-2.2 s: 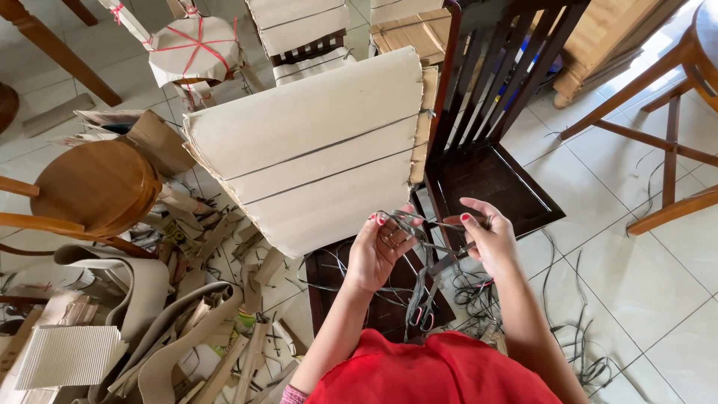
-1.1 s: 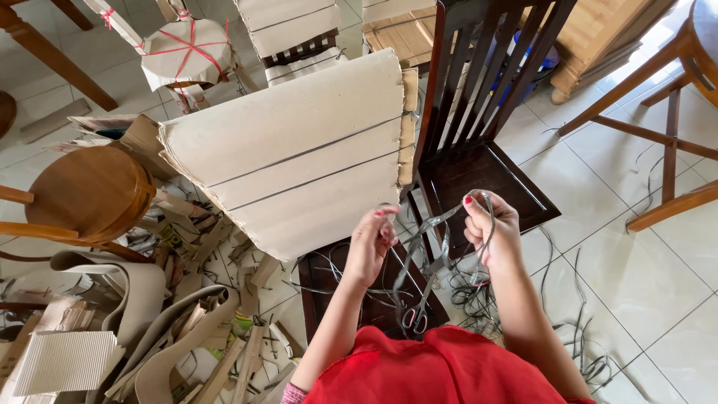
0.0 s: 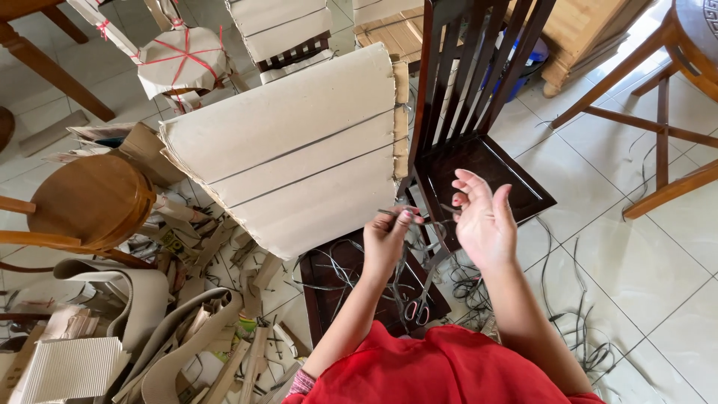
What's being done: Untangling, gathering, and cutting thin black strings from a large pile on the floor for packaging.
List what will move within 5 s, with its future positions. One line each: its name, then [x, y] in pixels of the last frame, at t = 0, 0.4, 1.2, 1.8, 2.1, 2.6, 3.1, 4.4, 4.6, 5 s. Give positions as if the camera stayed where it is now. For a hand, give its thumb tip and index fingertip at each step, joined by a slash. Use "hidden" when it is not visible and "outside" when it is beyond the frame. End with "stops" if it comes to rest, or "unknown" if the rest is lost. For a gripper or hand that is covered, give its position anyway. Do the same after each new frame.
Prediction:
tangled bunch of thin black strings: [426, 230] [384, 242] [392, 250] [420, 235] [428, 227] [418, 225] [405, 244] [417, 240] [420, 236] [413, 240]
left hand: [411, 207]/[418, 209] [356, 198]/[368, 201] [366, 202]/[380, 207] [385, 226]/[385, 215] [433, 280]/[411, 214] [419, 228]/[429, 242] [397, 217]/[415, 218] [383, 214]/[393, 220] [368, 213]/[382, 206] [353, 212]/[360, 200]
right hand: [512, 188]/[461, 170] [444, 243]/[444, 247] [443, 260]/[424, 231] [446, 206]/[441, 212] [444, 205]/[439, 211] [423, 218]/[422, 222] [413, 262]/[412, 263] [478, 248]/[471, 253] [509, 236]/[504, 241] [506, 227]/[499, 229]

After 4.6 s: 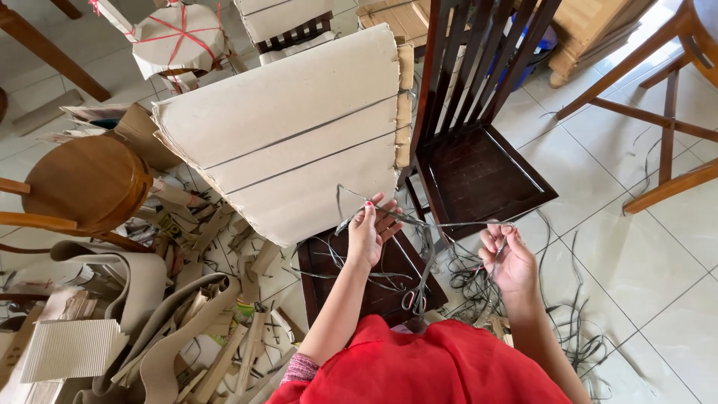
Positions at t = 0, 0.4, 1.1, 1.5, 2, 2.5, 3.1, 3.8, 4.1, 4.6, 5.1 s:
tangled bunch of thin black strings: [421, 228] [413, 231] [398, 225] [398, 225] [415, 214] [418, 222] [410, 219] [411, 226] [414, 226] [396, 232] [393, 242]
left hand: [368, 203]/[382, 197] [352, 201]/[360, 190] [402, 198]/[400, 202] [401, 191]/[401, 212] [405, 216]/[400, 202] [408, 211]/[407, 209] [372, 202]/[374, 203] [379, 211]/[393, 205] [428, 222]/[418, 220] [385, 201]/[375, 213] [364, 195]/[362, 202]
right hand: [511, 229]/[506, 235] [508, 220]/[500, 223] [394, 231]/[394, 223] [395, 225]/[394, 216] [425, 206]/[423, 207] [427, 211]/[427, 212] [442, 202]/[443, 206] [444, 205]/[444, 206] [419, 216]/[418, 206] [438, 250]/[438, 267] [467, 241]/[464, 236]

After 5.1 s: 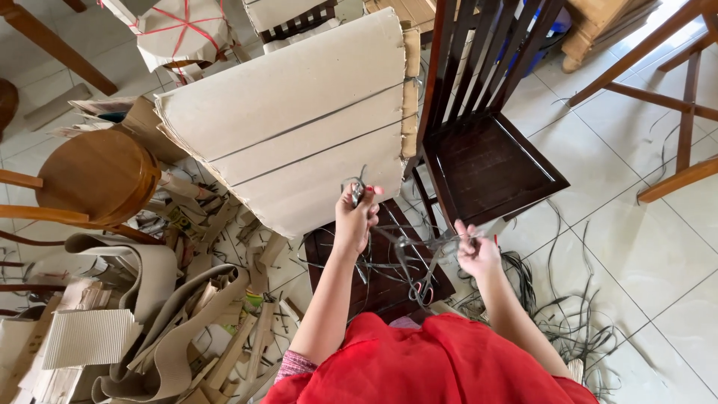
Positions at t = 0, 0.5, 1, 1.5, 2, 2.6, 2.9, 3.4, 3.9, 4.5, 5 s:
tangled bunch of thin black strings: [398, 233] [390, 236] [402, 222] [437, 227] [445, 232] [449, 229] [445, 234] [419, 241] [412, 239] [429, 233] [408, 239]
left hand: [369, 186]/[366, 193] [384, 202]/[385, 205] [372, 193]/[381, 169] [357, 203]/[369, 185] [416, 243]/[391, 257] [401, 302]/[401, 290] [406, 222]/[421, 232] [397, 210]/[410, 214] [390, 208]/[400, 208] [391, 208]/[404, 198] [374, 203]/[389, 183]
right hand: [475, 231]/[471, 227] [421, 247]/[421, 245] [450, 189]/[418, 201] [479, 181]/[448, 199] [462, 183]/[434, 209] [481, 159]/[449, 188] [485, 172]/[453, 195] [439, 243]/[444, 257] [435, 261]/[436, 271] [469, 205]/[473, 219] [415, 242]/[422, 253]

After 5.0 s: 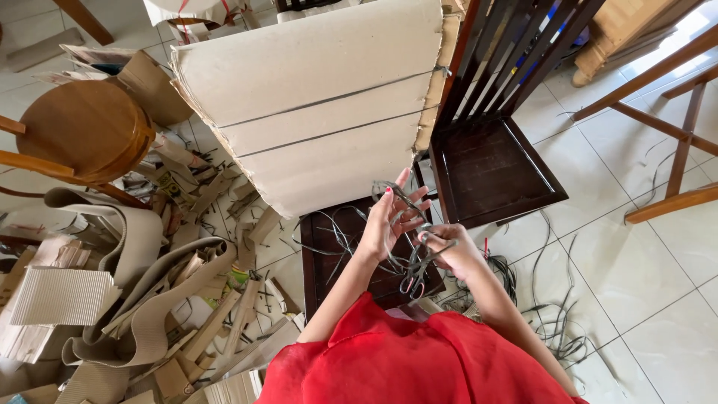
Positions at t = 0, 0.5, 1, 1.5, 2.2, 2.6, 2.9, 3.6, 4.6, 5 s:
tangled bunch of thin black strings: [415, 230] [414, 229] [425, 230] [427, 228] [423, 236] [435, 224] [433, 224] [437, 226] [427, 228] [442, 226]
left hand: [387, 190]/[404, 172] [417, 203]/[433, 182] [443, 241]/[466, 232] [404, 196]/[425, 180] [393, 185]/[393, 180] [417, 201]/[409, 185] [415, 204]/[409, 181] [407, 198]/[416, 195] [336, 185]/[351, 198] [424, 238]/[412, 215]
right hand: [421, 234]/[427, 246] [413, 223]/[421, 238] [419, 231]/[417, 250] [459, 223]/[456, 245] [457, 233]/[454, 239] [417, 213]/[422, 213] [431, 207]/[434, 213] [444, 204]/[444, 213] [457, 232]/[459, 232] [444, 206]/[443, 208]

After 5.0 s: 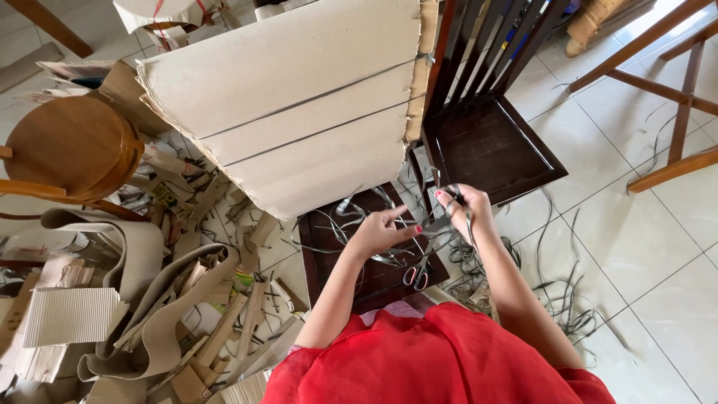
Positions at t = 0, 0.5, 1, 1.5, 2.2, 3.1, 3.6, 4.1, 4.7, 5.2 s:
tangled bunch of thin black strings: [438, 219] [424, 223] [431, 218] [449, 211] [419, 219] [428, 208] [408, 226] [415, 223] [403, 229] [429, 220]
left hand: [420, 233]/[406, 210] [400, 193]/[411, 198] [378, 186]/[388, 191] [401, 243]/[400, 239] [407, 204]/[410, 200] [426, 206]/[426, 207] [399, 188]/[395, 199] [418, 203]/[398, 211] [361, 158]/[372, 181] [363, 168]/[373, 192]
right hand: [438, 198]/[437, 200] [431, 214]/[438, 224] [461, 203]/[454, 212] [481, 170]/[470, 185] [412, 209]/[416, 213] [422, 195]/[424, 193] [412, 244]/[422, 254] [404, 253]/[426, 261] [436, 272]/[435, 286] [484, 186]/[473, 194]

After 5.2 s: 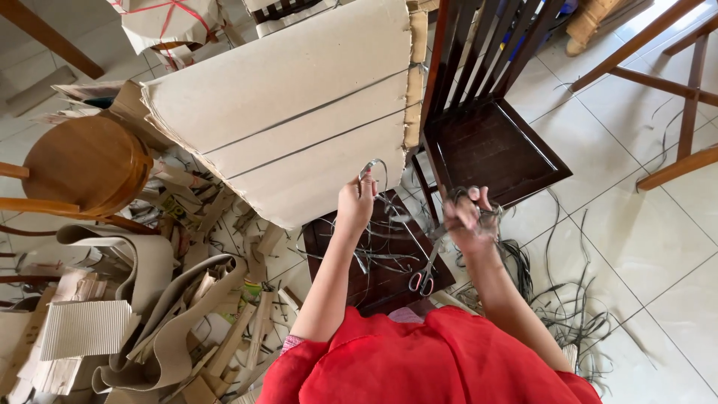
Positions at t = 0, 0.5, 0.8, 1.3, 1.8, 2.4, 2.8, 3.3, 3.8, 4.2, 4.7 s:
tangled bunch of thin black strings: [432, 224] [408, 229] [415, 236] [398, 224] [399, 233] [374, 249] [371, 263] [399, 258] [406, 254] [410, 246] [446, 188]
left hand: [365, 174]/[376, 198] [349, 162]/[362, 187] [351, 164]/[366, 190] [373, 167]/[387, 188] [362, 165]/[378, 189] [342, 179]/[360, 200] [304, 192]/[320, 211] [385, 273]/[377, 249] [425, 282]/[419, 274] [389, 265]/[389, 256] [356, 323]/[357, 319]
right hand: [487, 188]/[476, 197] [426, 260]/[428, 270] [468, 257]/[470, 265] [398, 230]/[399, 231] [411, 289]/[420, 291] [370, 250]/[379, 267] [431, 289]/[423, 300] [407, 202]/[412, 224] [419, 201]/[423, 229] [435, 176]/[427, 202] [470, 108]/[461, 139]

